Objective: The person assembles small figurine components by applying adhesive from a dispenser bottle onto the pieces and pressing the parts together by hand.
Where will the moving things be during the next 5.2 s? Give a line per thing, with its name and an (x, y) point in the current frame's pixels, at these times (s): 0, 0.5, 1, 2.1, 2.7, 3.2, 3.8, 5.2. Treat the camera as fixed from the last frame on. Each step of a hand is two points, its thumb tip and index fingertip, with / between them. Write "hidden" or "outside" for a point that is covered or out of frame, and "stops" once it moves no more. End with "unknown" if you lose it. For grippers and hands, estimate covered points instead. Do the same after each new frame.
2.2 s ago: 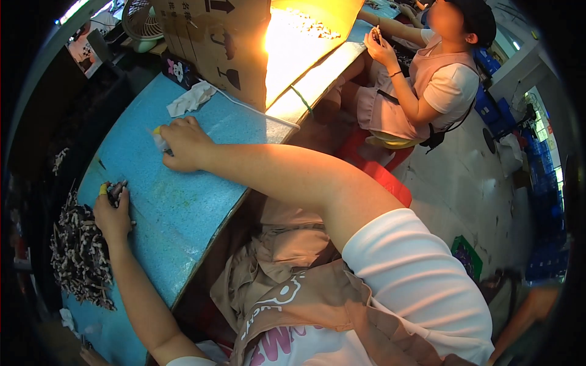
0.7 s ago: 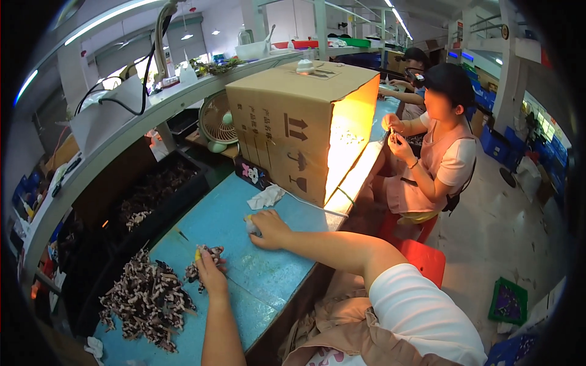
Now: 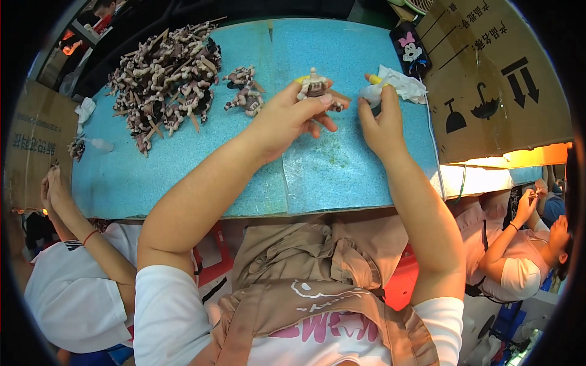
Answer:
translucent glue bottle with long nozzle: (372, 94) (384, 86) (409, 138) (385, 138) (392, 134) (391, 135) (385, 132) (366, 89)
brown and cream figurine with sword: (316, 89) (320, 101) (313, 105) hidden (311, 104) (309, 101) (314, 104) (301, 116)
left hand: (326, 96)/(332, 89) (326, 105)/(325, 89) (321, 120)/(314, 92) unknown
right hand: (363, 100)/(371, 82) (387, 100)/(384, 67) (411, 166)/(424, 137) (386, 164)/(398, 150) (382, 158)/(403, 140) (377, 162)/(398, 138) (372, 152)/(392, 139) (464, 117)/(466, 110)

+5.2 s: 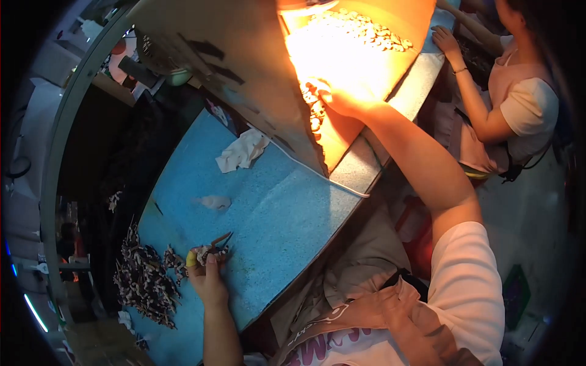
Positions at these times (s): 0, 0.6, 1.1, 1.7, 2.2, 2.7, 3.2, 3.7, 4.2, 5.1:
brown and cream figurine with sword: (211, 253) (213, 253) (223, 261) (218, 261) (211, 266) (218, 267) (212, 259) (211, 260) (207, 260) (212, 268)
small beige figurine neck piece: (311, 88) (261, 166) (212, 255) (220, 249) (216, 262) (210, 255) (204, 248) (203, 251) (200, 250) (214, 272)
left hand: (208, 256)/(198, 247) (218, 257)/(208, 241) (230, 267)/(219, 254) (228, 268)/(215, 255) (220, 277)/(206, 257) (223, 274)/(209, 261) (208, 268)/(204, 244) (211, 277)/(203, 248) (213, 279)/(194, 247) (198, 277)/(195, 242)
right hand: (319, 86)/(316, 76) (294, 247)/(276, 243) (224, 257)/(205, 254) (229, 263)/(215, 250) (225, 265)/(209, 259) (231, 261)/(218, 257) (233, 266)/(199, 245) (233, 277)/(203, 243) (230, 278)/(202, 246) (238, 261)/(205, 258)

